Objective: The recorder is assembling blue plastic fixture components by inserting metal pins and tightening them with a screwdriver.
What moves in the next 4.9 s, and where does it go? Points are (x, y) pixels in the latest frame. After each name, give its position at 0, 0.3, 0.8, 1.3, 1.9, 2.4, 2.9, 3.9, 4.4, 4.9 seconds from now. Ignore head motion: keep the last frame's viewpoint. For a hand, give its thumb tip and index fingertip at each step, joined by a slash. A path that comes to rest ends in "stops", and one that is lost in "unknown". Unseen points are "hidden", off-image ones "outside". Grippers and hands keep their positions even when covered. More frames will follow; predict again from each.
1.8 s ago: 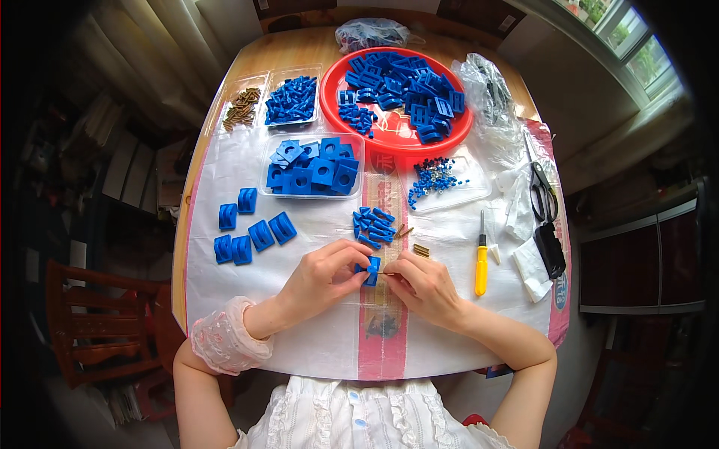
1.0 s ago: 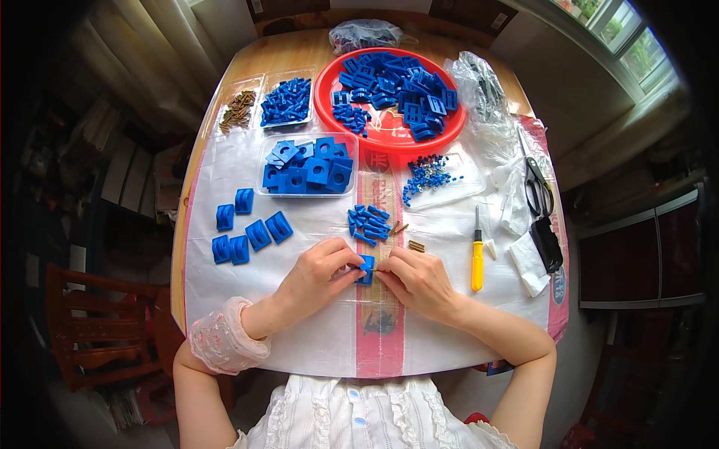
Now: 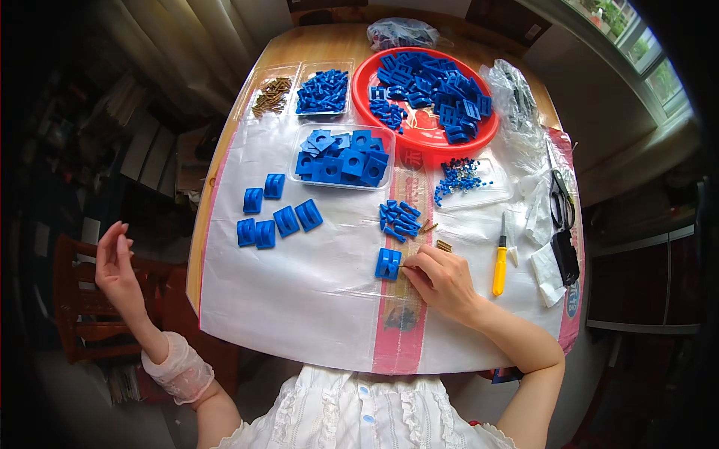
left hand: (130, 241)/(129, 226) (169, 315)/(162, 317) (218, 328)/(212, 338) (203, 316)/(199, 331) (139, 256)/(138, 246) (378, 273)/(387, 261) (371, 266)/(382, 257) (372, 267)/(383, 256) (372, 267)/(383, 257) (378, 269)/(385, 255)

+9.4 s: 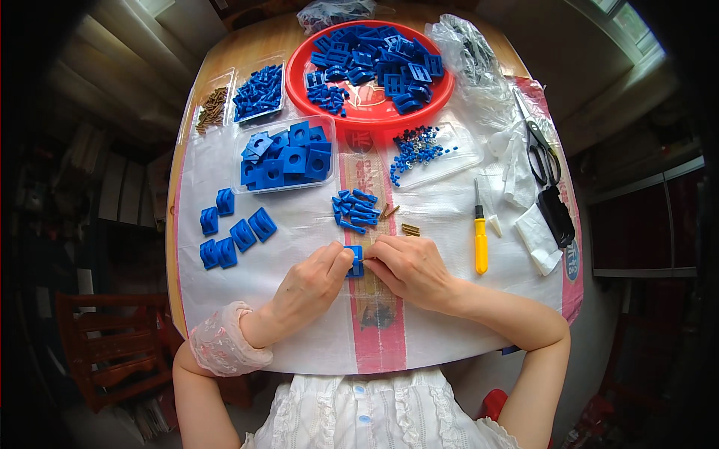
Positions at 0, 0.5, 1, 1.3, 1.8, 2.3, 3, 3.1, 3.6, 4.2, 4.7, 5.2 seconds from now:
left hand: (342, 269)/(346, 257) (342, 270)/(347, 258) (342, 269)/(348, 256) (344, 266)/(345, 254) (345, 264)/(345, 255) (344, 265)/(346, 254) (344, 266)/(345, 257) (344, 266)/(344, 258) (344, 265)/(344, 258) (345, 266)/(344, 256) (354, 265)/(348, 233) (355, 268)/(353, 245)

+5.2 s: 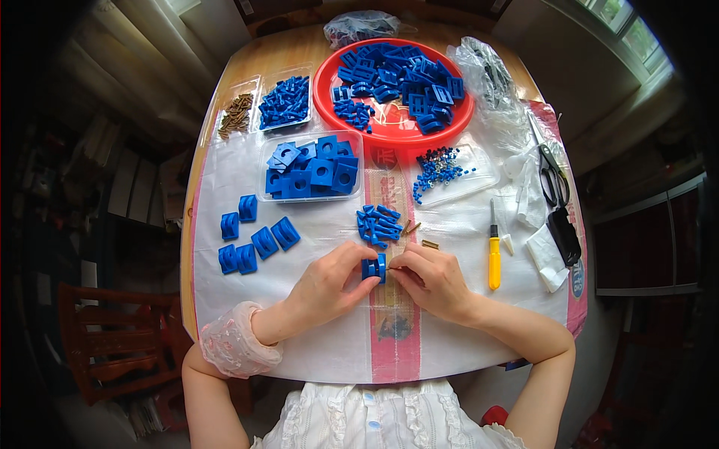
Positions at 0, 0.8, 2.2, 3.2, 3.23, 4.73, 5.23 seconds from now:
left hand: (375, 281)/(374, 258) (341, 254)/(345, 246) (364, 274)/(373, 261) (361, 278)/(373, 266) (361, 278)/(373, 266) (364, 271)/(376, 256) (366, 273)/(379, 266)

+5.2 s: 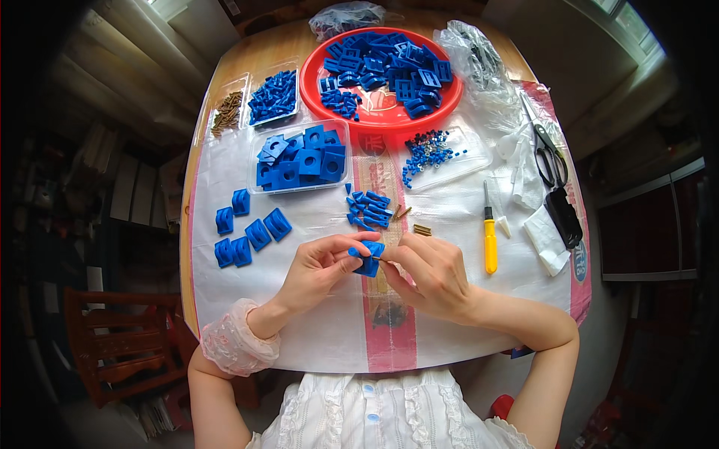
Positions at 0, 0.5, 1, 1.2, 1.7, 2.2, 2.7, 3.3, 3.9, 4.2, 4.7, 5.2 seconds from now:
blue plastic fixture base: (368, 259) (363, 272) (363, 287) (364, 288) (363, 286) (373, 293) (375, 296) (377, 287) (378, 290) stops
brass pin: (377, 258) (378, 276) (372, 292) (371, 291) (374, 283) (370, 277) (366, 279) (358, 267) stops
small blue plastic lever: (355, 253) (346, 253) (347, 265) (349, 268) (356, 266) (368, 270) (371, 273) hidden hidden hidden hidden hidden
left hand: (358, 260)/(369, 253) (346, 261)/(353, 259) (348, 274)/(358, 274) (351, 275)/(360, 276) (356, 272)/(367, 275) (363, 277)/(385, 270) (366, 283)/(386, 277) (365, 275)/(387, 262) (366, 286)/(387, 266) (368, 276)/(387, 266) stops
right hand: (388, 264)/(392, 259) (392, 287)/(392, 277) (385, 300)/(385, 293) (383, 301)/(385, 294) (388, 298)/(393, 288) (380, 283)/(383, 275) (377, 287)/(379, 279) (383, 270)/(383, 263) (381, 270)/(380, 264) (379, 270)/(378, 266) stops

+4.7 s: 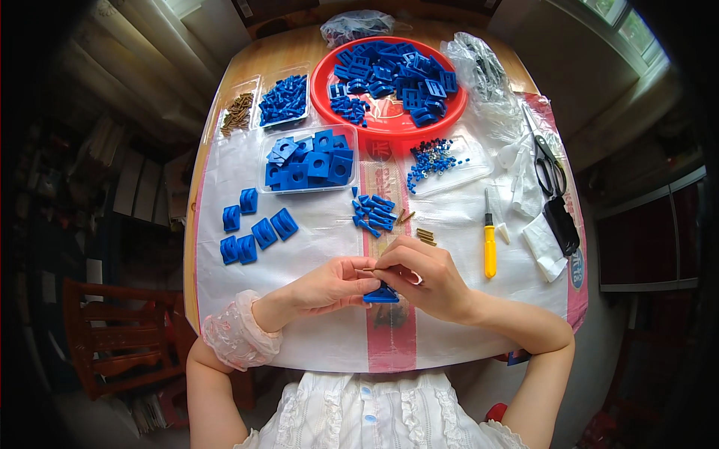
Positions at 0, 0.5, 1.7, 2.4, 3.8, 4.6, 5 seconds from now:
blue plastic fixture base: (380, 294) (380, 295) (377, 285) (380, 278) (381, 282) (382, 269) (375, 260)
brass pin: (364, 271) (364, 269) (385, 271) (384, 282) hidden hidden hidden
small blue plastic lever: hidden hidden (379, 262) (377, 261) (369, 277) (380, 286) (377, 273)
left hand: (376, 280)/(392, 270) (376, 278)/(393, 269) (373, 267)/(381, 265) (373, 270)/(381, 266) (376, 282)/(385, 273) (379, 277)/(381, 268) (376, 268)/(377, 258)
right hand: (381, 273)/(381, 267) (382, 276)/(383, 268) (391, 281)/(395, 270) (391, 295)/(394, 290) (384, 293)/(378, 255) (386, 282)/(394, 250) (380, 280)/(388, 268)

